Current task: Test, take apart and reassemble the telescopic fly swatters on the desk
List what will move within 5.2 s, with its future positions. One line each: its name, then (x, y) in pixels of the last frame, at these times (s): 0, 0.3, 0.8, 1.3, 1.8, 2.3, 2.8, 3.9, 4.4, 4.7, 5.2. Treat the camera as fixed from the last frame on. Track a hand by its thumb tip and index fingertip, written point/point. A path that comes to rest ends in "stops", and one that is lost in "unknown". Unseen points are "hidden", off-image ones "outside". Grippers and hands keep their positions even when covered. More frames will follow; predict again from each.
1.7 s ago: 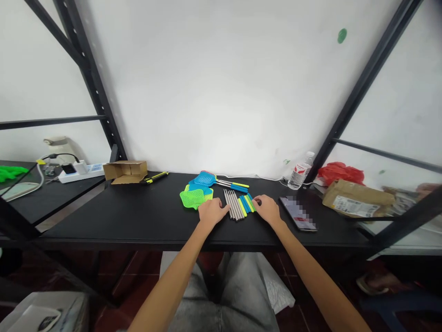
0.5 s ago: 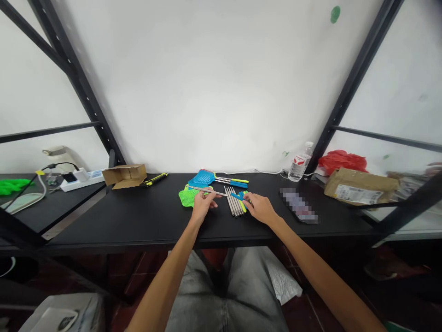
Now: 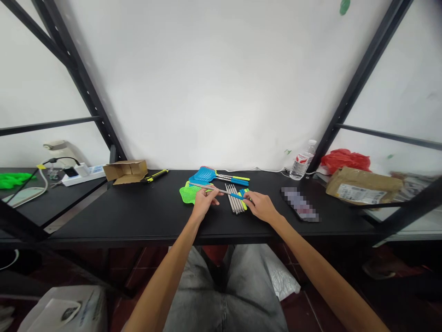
silver telescopic rod: (211, 189) (211, 189) (212, 191) (211, 194) (213, 194) (217, 194) (217, 199) (224, 195) (225, 194) stops
blue swatter handle: (238, 196) (239, 197) (240, 199) (240, 201) (245, 194) (245, 196) stops
left hand: (219, 188)/(216, 189) (220, 189)/(217, 191) (223, 193)/(221, 193) (223, 193)/(221, 194) (223, 192)/(221, 194) (224, 195)/(223, 194) (230, 202)/(231, 198) (222, 190)/(221, 204) (216, 187)/(216, 201) (219, 189)/(217, 207) (221, 190)/(218, 208)
right hand: (244, 200)/(243, 198) (246, 199)/(244, 198) (247, 198)/(246, 198) (245, 199)/(242, 196) (251, 193)/(247, 193) (247, 198)/(244, 195) (244, 202)/(241, 199) (246, 199)/(242, 196) stops

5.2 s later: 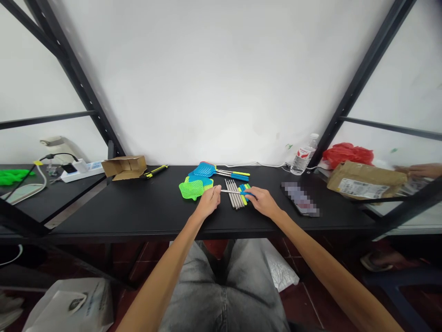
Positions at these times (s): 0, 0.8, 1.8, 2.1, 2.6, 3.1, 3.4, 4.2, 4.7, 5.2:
blue swatter head: (202, 182) (202, 182) (199, 178) (200, 177) (197, 171) (202, 176) (200, 178) stops
green swatter head: (191, 189) (182, 187) (176, 197) stops
left hand: (221, 186)/(218, 203) (199, 190)/(196, 188) (197, 189)/(198, 186) (191, 185)/(191, 184) (203, 180)/(192, 173) (211, 182)/(209, 181) (214, 183)/(215, 186) (213, 181)/(214, 191) (214, 182)/(213, 193) (214, 183)/(211, 195)

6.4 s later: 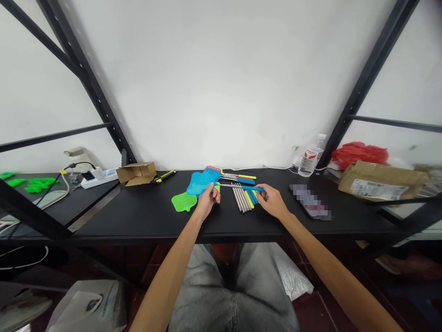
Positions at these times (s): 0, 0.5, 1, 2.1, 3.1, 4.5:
right hand: (258, 194)/(255, 189) (261, 189)/(260, 187) (262, 189)/(260, 188) (264, 188)/(265, 201) (263, 189)/(263, 198) (256, 195)/(254, 191)

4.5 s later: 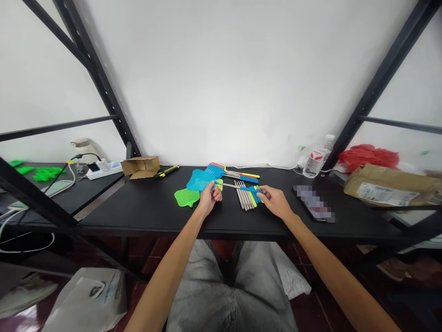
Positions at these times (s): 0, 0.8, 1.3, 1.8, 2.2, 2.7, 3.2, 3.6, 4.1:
silver telescopic rod: (233, 186) (230, 188) (230, 190) (232, 192) (240, 175) (231, 175) stops
blue swatter handle: (254, 190) (251, 191) (250, 192) (252, 195) (257, 181) (249, 179) stops
blue swatter head: (200, 181) (204, 182) (202, 185) (200, 185) (216, 163) (212, 171) stops
left hand: (214, 178)/(213, 195) (225, 186)/(222, 197) (225, 186)/(222, 198) (225, 187)/(223, 198) (225, 186)/(223, 198) (225, 187)/(222, 199) (235, 203)/(241, 199) stops
right hand: (259, 193)/(257, 190) (258, 193)/(258, 197) (258, 192)/(258, 196) (256, 197)/(257, 195) (268, 184)/(266, 190) (256, 177)/(256, 178) (259, 191)/(259, 190) (259, 192)/(260, 188) (263, 187)/(259, 185)

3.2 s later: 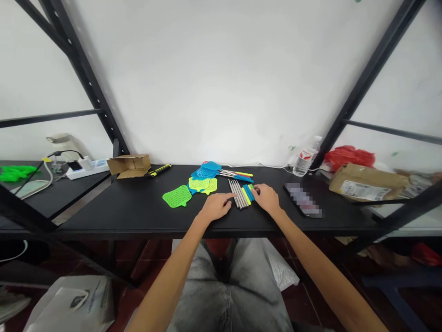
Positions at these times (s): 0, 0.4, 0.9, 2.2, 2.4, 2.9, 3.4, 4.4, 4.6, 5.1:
silver telescopic rod: (233, 193) (230, 193) (228, 196) (214, 196) (215, 197) (218, 199) (227, 190) stops
green swatter handle: (253, 189) (253, 188) (256, 185) (244, 192) (243, 192) (242, 197) (249, 189) (247, 194) (247, 194) (250, 191)
left hand: (230, 202)/(236, 198) (232, 203)/(236, 202) (232, 200)/(234, 200) (228, 195)/(230, 194) (230, 196)/(231, 195) (232, 200)/(239, 194) (226, 192)/(226, 189) (225, 195)/(226, 194) stops
right hand: (253, 189)/(253, 189) (253, 190)/(253, 187) (257, 186)/(253, 184) (248, 193)/(240, 190) (247, 194)/(239, 190) (243, 198)/(238, 195) (249, 190)/(244, 188) (247, 194)/(243, 193) (246, 194)/(243, 193) (248, 192)/(247, 190)

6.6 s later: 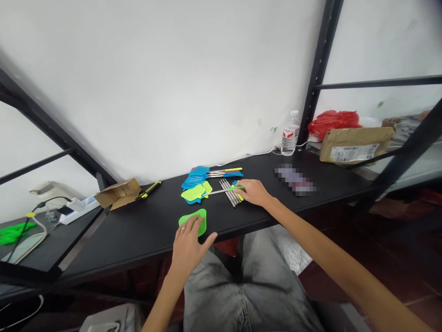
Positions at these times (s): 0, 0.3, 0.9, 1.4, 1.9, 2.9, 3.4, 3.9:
green swatter head: (193, 222) (204, 227) (188, 182) (201, 187) (194, 185) stops
left hand: (211, 233)/(205, 219) (208, 230)/(212, 222) (193, 190)/(180, 185) (201, 192)/(192, 182) (197, 192)/(185, 186) (191, 194)/(179, 191) (191, 193)/(181, 190) (191, 194)/(182, 189)

